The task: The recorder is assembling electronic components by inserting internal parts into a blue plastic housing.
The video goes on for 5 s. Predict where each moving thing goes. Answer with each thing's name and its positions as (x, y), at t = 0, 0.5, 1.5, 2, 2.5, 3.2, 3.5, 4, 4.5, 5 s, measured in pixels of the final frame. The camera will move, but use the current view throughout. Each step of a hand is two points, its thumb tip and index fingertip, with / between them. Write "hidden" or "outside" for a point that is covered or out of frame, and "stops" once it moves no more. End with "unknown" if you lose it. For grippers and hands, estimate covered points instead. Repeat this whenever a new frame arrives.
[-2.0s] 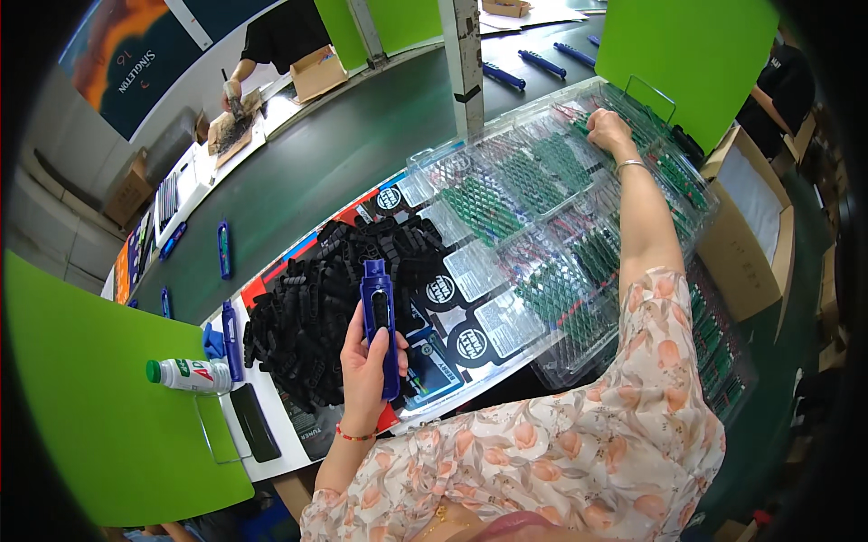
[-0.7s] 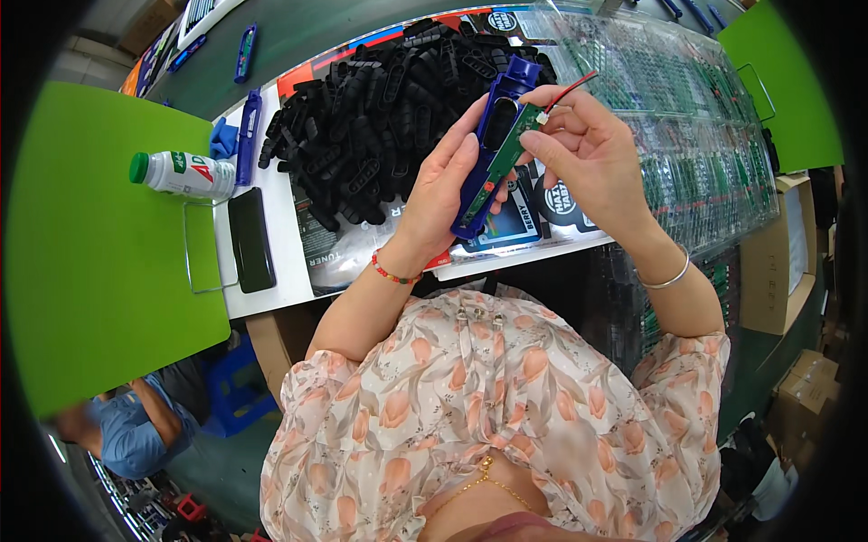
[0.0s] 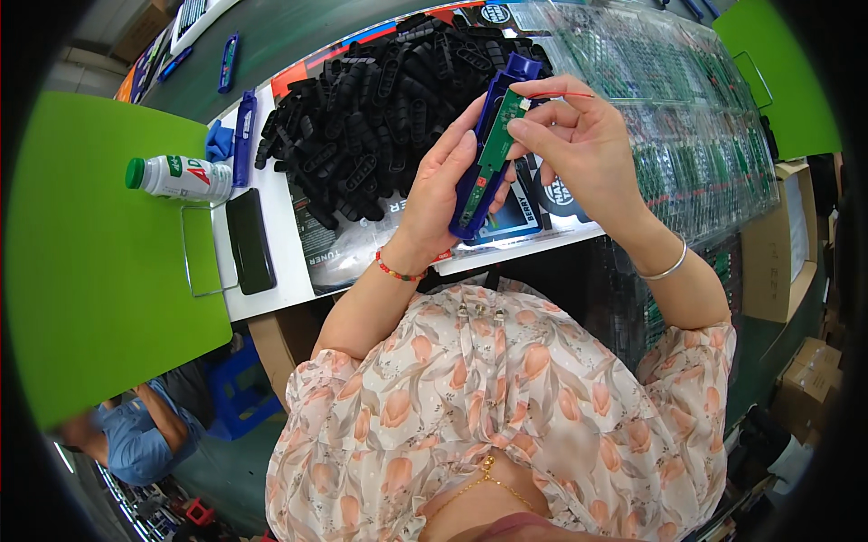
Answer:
blue plastic housing: (492, 146) (478, 147) (466, 149) (462, 150) (426, 109) (309, 21) (275, 36) stops
green circuit board with wires: (494, 153) (481, 156) (458, 160) (458, 144) (424, 95) (310, 14) (275, 36) stops
black button insert: hidden hidden hidden hidden hidden hidden (521, 75) (521, 108) (660, 159) (689, 156)
left hand: (469, 131)/(485, 96) (453, 134)/(473, 99) (433, 138)/(457, 103) (444, 146)/(449, 109) (421, 106)/(410, 63) (304, 17)/(296, 7) (292, 22)/(277, 11) (276, 113)/(281, 92) outside outside
right hand: (517, 126)/(513, 93) (505, 128)/(502, 98) (477, 128)/(473, 98) (475, 126)/(467, 94) (526, 110)/(531, 42) (535, 97)/(533, 89) (531, 97)/(525, 87) (522, 119)/(526, 97) (659, 160)/(666, 143) (689, 155)/(695, 141)

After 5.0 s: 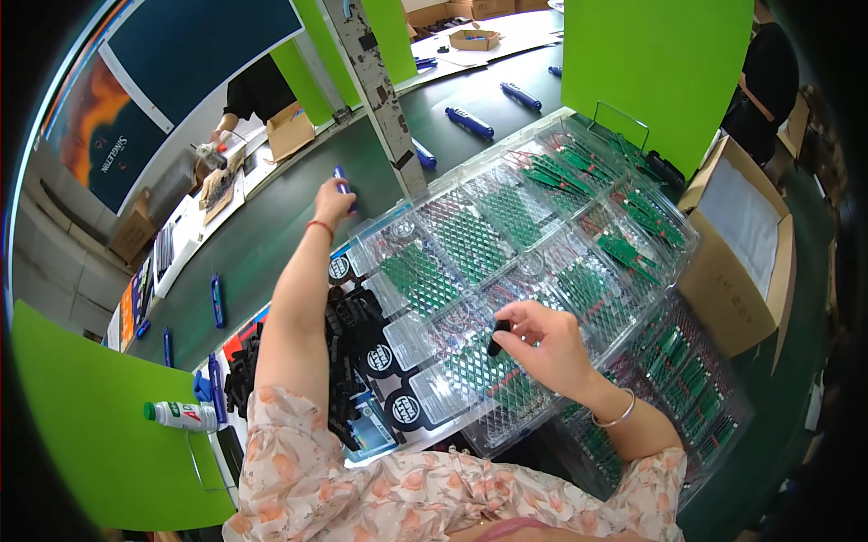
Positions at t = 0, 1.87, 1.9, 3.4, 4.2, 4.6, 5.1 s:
blue plastic housing: (343, 187) (277, 497) (276, 496) (324, 439) (332, 451) (336, 451) (328, 453)
green circuit board with wires: hidden hidden hidden (598, 215) (334, 464) (334, 459) (334, 440)
black button insert: (498, 337) (340, 397) (341, 395) (339, 405) (357, 411) (358, 412) hidden
left hand: (351, 197)/(344, 187) (322, 462)/(308, 431) (320, 461)/(306, 431) (325, 418)/(342, 394) (337, 426)/(349, 393) (340, 426)/(353, 393) (349, 437)/(344, 400)
right hand: (498, 337)/(502, 317) (351, 401)/(340, 397) (353, 400)/(342, 395) (619, 193)/(620, 184) (363, 432)/(356, 411) (357, 425)/(352, 405) (354, 422)/(348, 399)

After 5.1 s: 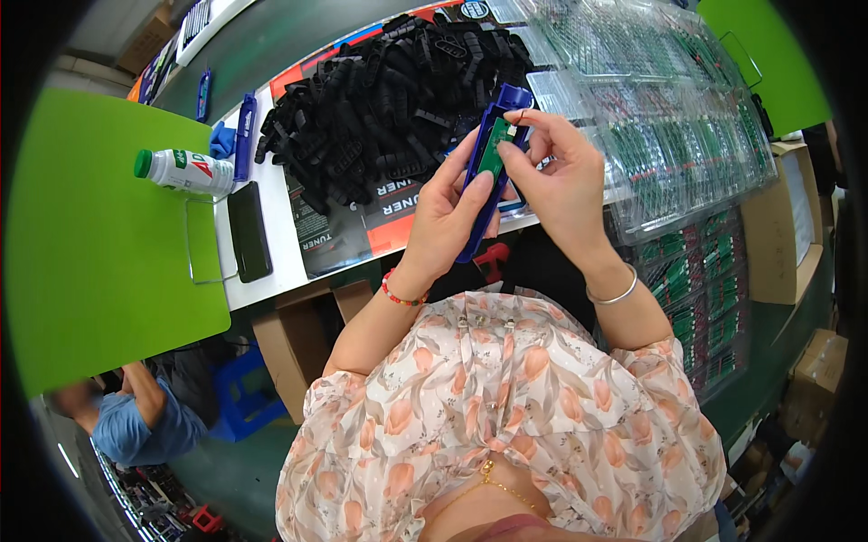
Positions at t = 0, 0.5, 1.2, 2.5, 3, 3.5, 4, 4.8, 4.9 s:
blue plastic housing: (488, 172) (363, 56) outside (234, 58) stops
blue plastic housing: outside outside outside (498, 123) (515, 152) (523, 148) (508, 143) (487, 141) (483, 140)
green circuit board with wires: (490, 160) (363, 43) outside (234, 58) stops
green circuit board with wires: hidden hidden hidden hidden hidden hidden (727, 121) (588, 139) (587, 123)
black button insert: hidden hidden (486, 126) (520, 94) (523, 130) (531, 129) (512, 125) (491, 119) (484, 118)
left hand: (484, 174)/(480, 128) (368, 65)/(359, 38) (330, 6)/(326, 4) (477, 114)/(491, 89) (500, 162)/(501, 126) (512, 155)/(514, 120) (494, 144)/(499, 122) (467, 140)/(481, 118) (461, 140)/(476, 117)
right hand: (506, 151)/(513, 114) (521, 130)/(525, 105) (503, 153)/(504, 122) (530, 90)/(539, 73) (530, 132)/(551, 103) (673, 88)/(677, 68) (726, 119)/(730, 107) (581, 109)/(583, 93) (575, 112)/(579, 93)

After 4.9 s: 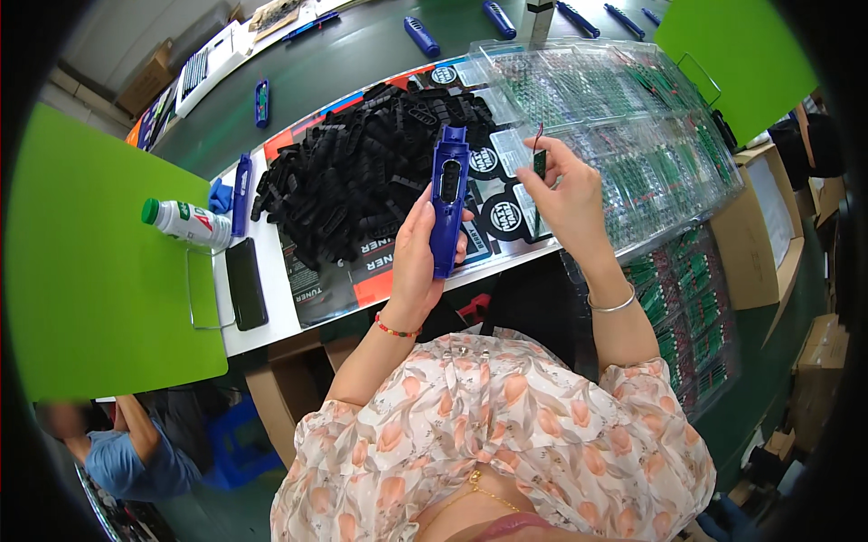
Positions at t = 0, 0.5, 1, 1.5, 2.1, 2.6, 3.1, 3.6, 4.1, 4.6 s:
blue plastic housing: (449, 201) (450, 209) (457, 209) (454, 216) (386, 134) (292, 85) (238, 123) stops
blue plastic housing: (422, 37) (422, 37) (422, 37) (422, 37) (422, 37) (422, 37) (367, 66) (405, 89) (463, 174) (465, 181)
green circuit board with wires: (538, 176) (509, 180) (464, 221) (449, 221) (383, 128) (292, 81) (238, 123) stops
black button insert: hidden hidden hidden hidden hidden (450, 188) (464, 187) (471, 132) (464, 146) (484, 155)
left hand: (429, 202)/(443, 180) (424, 210)/(440, 185) (427, 212)/(445, 185) (430, 216)/(446, 188) (374, 154)/(364, 123) (293, 82)/(288, 78) (365, 56)/(343, 46) (390, 69)/(402, 55) (446, 174)/(453, 147) (469, 176)/(478, 157)
right hand: (528, 168)/(531, 149) (542, 152)/(550, 127) (481, 192)/(481, 166) (466, 191)/(473, 175) (465, 171)/(490, 132) (466, 198)/(464, 179) (469, 199)/(472, 190) (490, 138)/(487, 120) (477, 140)/(474, 132) (491, 153)/(501, 98)

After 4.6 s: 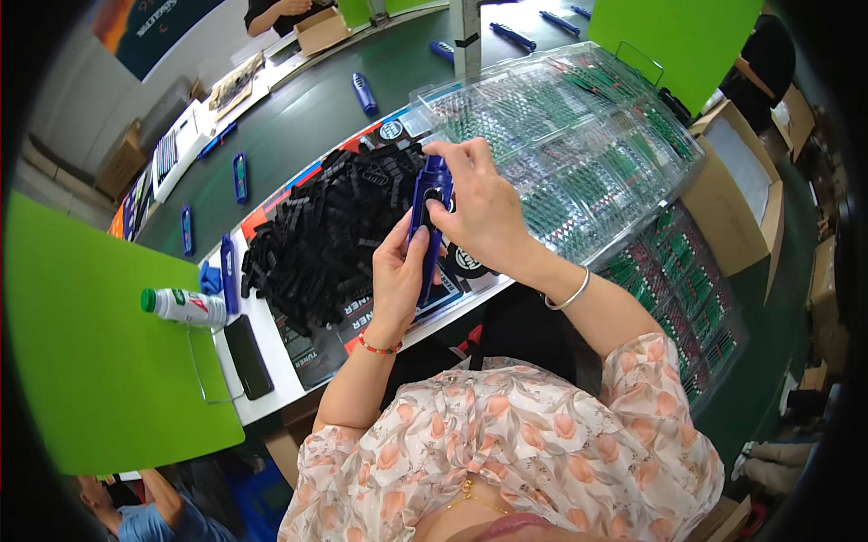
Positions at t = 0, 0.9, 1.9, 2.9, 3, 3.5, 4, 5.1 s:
blue plastic housing: (429, 228) (415, 186) (370, 231) (345, 238) (339, 241) (247, 178) (259, 161) (233, 169)
blue plastic housing: (364, 92) (364, 92) (364, 92) (364, 92) (364, 92) (364, 92) (364, 92) (381, 185)
green circuit board with wires: hidden (577, 75) (376, 237) (347, 226) (342, 228) (251, 168) (258, 155) (233, 169)
black button insert: (431, 206) (404, 192) (398, 205) hidden hidden hidden hidden hidden
black button insert: hidden hidden hidden hidden hidden (419, 169) (427, 180) (374, 162)
left hand: (423, 228)/(429, 208) (391, 208)/(400, 192) (380, 231)/(387, 202) (378, 239)/(369, 209) (373, 240)/(365, 210) (252, 173)/(253, 162) (255, 165)/(255, 164) (365, 181)/(366, 156)
right hand: (436, 204)/(433, 151) (576, 88)/(575, 80) (414, 200)/(401, 178) (379, 223)/(371, 160) (373, 223)/(369, 151) (422, 177)/(419, 169) (433, 201)/(434, 182) (377, 150)/(378, 137)

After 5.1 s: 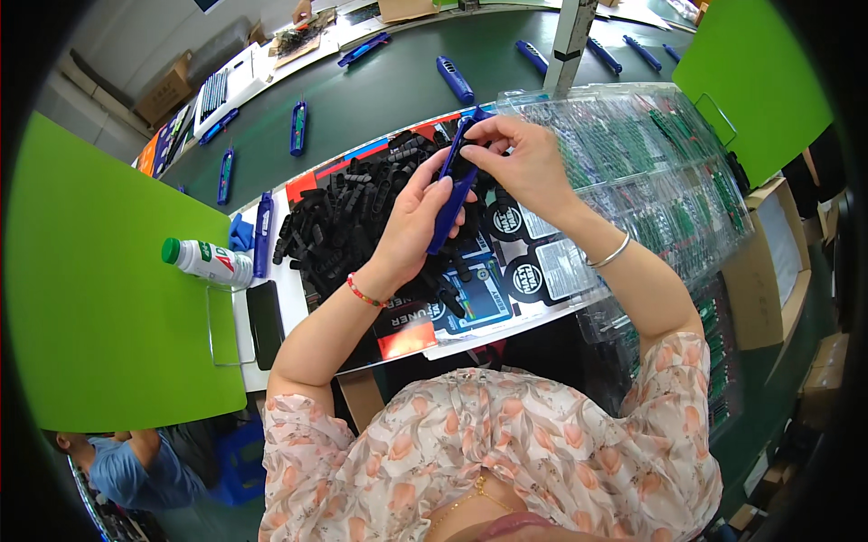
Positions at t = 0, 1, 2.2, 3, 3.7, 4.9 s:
blue plastic housing: (454, 182) (478, 197) (475, 198) (475, 213) (461, 200) (307, 120)
green circuit board with wires: hidden (669, 115) (488, 202) (473, 202) (459, 190) (307, 117)
black button insert: (462, 161) (480, 180) (475, 176) hidden hidden hidden
left hand: (448, 180)/(450, 150) (482, 198)/(473, 169) (458, 196)/(461, 165) (467, 209)/(464, 178) (463, 211)/(449, 175) (304, 122)/(298, 120)
right hand: (469, 150)/(473, 136) (658, 111)/(655, 112) (507, 178)/(502, 152) (487, 188)/(479, 152) (473, 179)/(474, 152) (508, 209)/(507, 195)

